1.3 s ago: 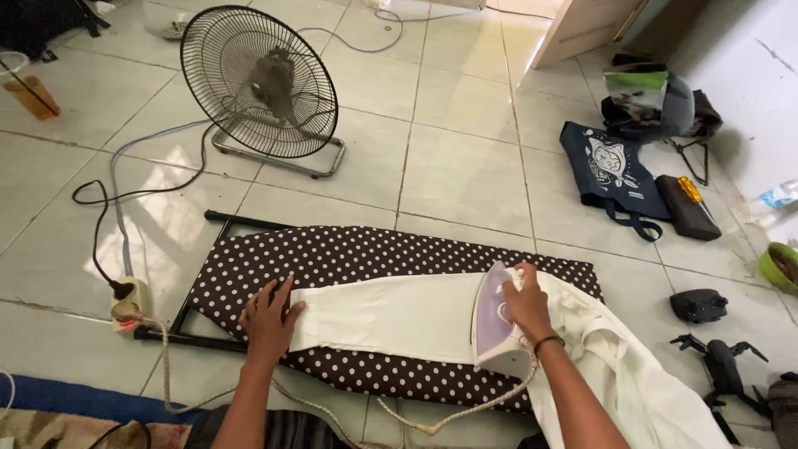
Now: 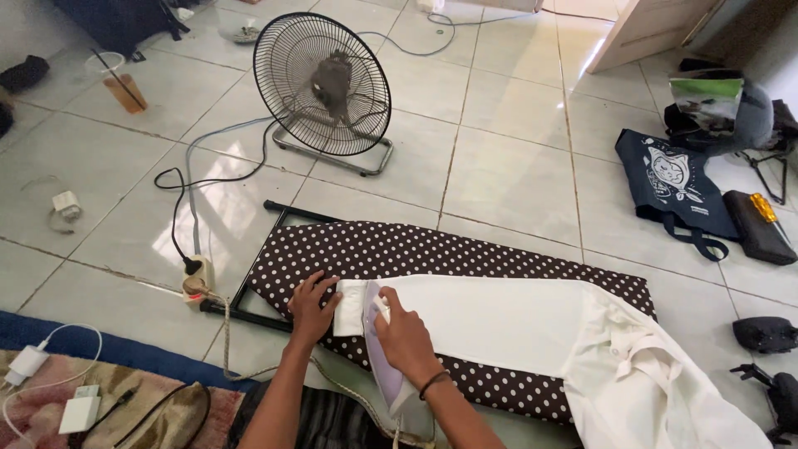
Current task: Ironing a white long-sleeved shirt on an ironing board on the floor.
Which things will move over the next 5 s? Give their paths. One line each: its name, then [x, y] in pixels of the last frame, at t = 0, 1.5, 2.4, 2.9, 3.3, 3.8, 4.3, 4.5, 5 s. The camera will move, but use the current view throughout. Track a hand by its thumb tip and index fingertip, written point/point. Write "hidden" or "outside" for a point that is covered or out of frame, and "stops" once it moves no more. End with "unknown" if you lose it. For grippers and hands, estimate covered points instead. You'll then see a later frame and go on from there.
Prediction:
purple and white clothes iron: [388, 348] [563, 330] [474, 370] [382, 325] [425, 340] [546, 333] [546, 340] [508, 363] [474, 348]
right hand: [378, 316]/[383, 292] [582, 290]/[594, 278] [475, 331]/[480, 313] [373, 289]/[380, 267] [418, 301]/[427, 280] [558, 295]/[570, 282] [567, 304]/[581, 294] [526, 325]/[537, 313] [480, 310]/[490, 291]

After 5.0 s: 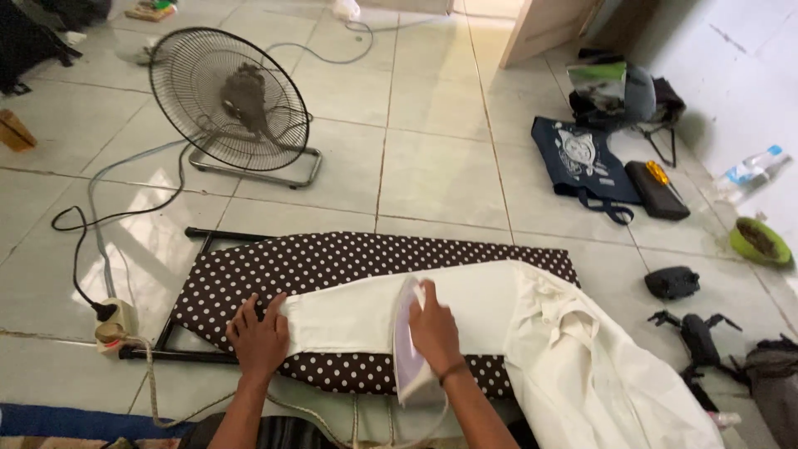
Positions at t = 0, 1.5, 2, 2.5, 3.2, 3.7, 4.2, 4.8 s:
purple and white clothes iron: [414, 340] [412, 340] [499, 314] [489, 315] [396, 339] [354, 332] [320, 337] [320, 334]
right hand: [414, 302]/[422, 283] [406, 304]/[410, 281] [508, 277]/[518, 264] [500, 279]/[510, 268] [393, 299]/[400, 282] [341, 294]/[347, 278] [303, 301]/[309, 283] [304, 291]/[311, 275]

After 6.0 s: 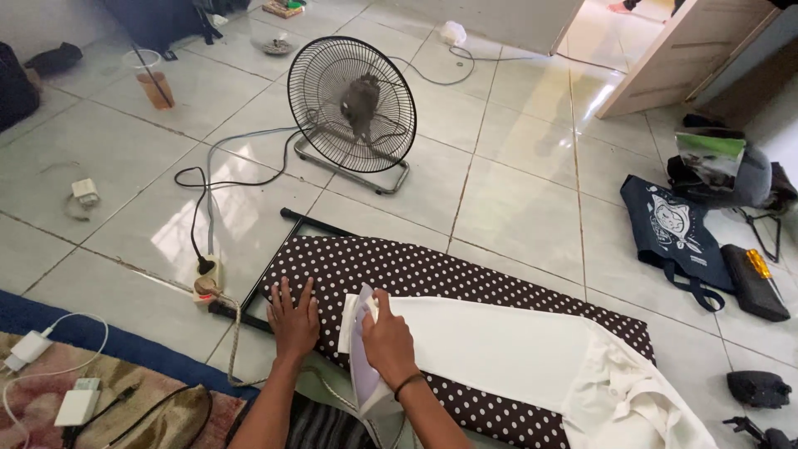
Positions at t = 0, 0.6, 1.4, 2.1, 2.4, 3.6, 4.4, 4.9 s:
purple and white clothes iron: [370, 352] [362, 355] [376, 363] [365, 365] [358, 341] [385, 343] [381, 338] [378, 368]
left hand: [314, 302]/[310, 279] [322, 300]/[317, 275] [324, 299]/[319, 275] [324, 299]/[319, 276] [322, 298]/[318, 273] [321, 296]/[317, 272] [330, 296]/[326, 273] [329, 300]/[324, 277]
right hand: [367, 315]/[376, 295] [359, 323]/[369, 303] [371, 330]/[382, 305] [360, 329]/[371, 305] [350, 302]/[361, 283] [379, 303]/[391, 281] [373, 304]/[387, 283] [369, 331]/[378, 310]

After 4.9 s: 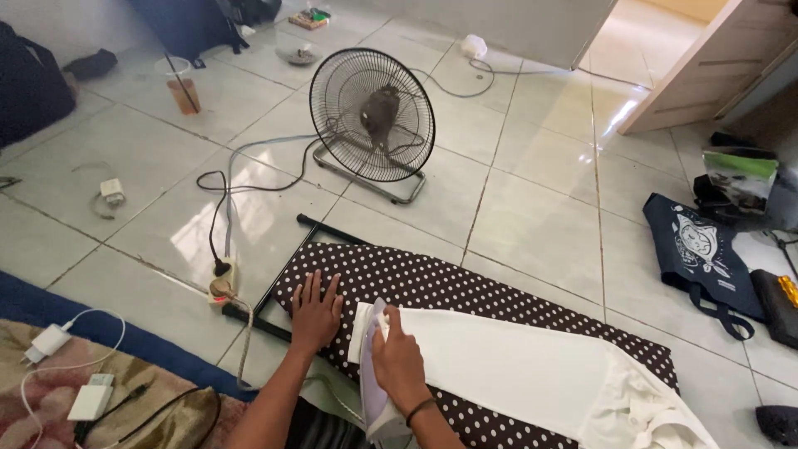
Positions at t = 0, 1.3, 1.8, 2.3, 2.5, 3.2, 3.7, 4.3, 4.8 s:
purple and white clothes iron: [383, 369] [377, 357] [383, 346] [392, 374] [378, 348] [367, 349] [384, 373] [374, 353] [400, 351]
right hand: [377, 331]/[387, 311] [376, 321]/[391, 296] [378, 308]/[392, 289] [388, 336]/[396, 316] [373, 310]/[381, 293] [362, 310]/[370, 292] [379, 333]/[388, 311] [371, 314]/[380, 297] [397, 310]/[406, 291]

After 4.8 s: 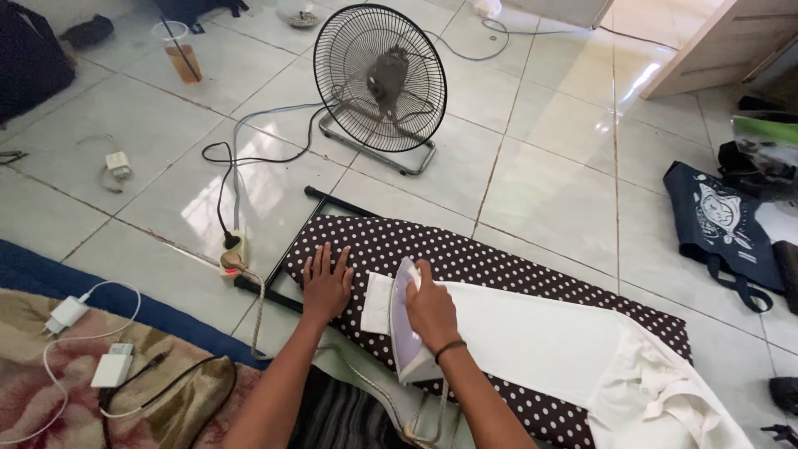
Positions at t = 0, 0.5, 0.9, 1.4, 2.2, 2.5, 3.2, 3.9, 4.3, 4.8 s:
purple and white clothes iron: [413, 322] [420, 347] [412, 322] [447, 358] [430, 350] [471, 366] [473, 352] [564, 356] [579, 353] [546, 391]
left hand: [350, 271]/[346, 247] [351, 270]/[346, 247] [367, 280]/[342, 247] [373, 292]/[344, 247] [369, 264]/[336, 245] [372, 275]/[341, 245] stops
right hand: [409, 281]/[418, 263] [414, 314]/[422, 292] [409, 283]/[418, 266] [446, 320]/[449, 302] [430, 312]/[442, 292] [475, 327]/[482, 311] [476, 313]/[486, 294] [580, 318]/[594, 304] [609, 315]/[626, 306] [569, 354]/[585, 342]

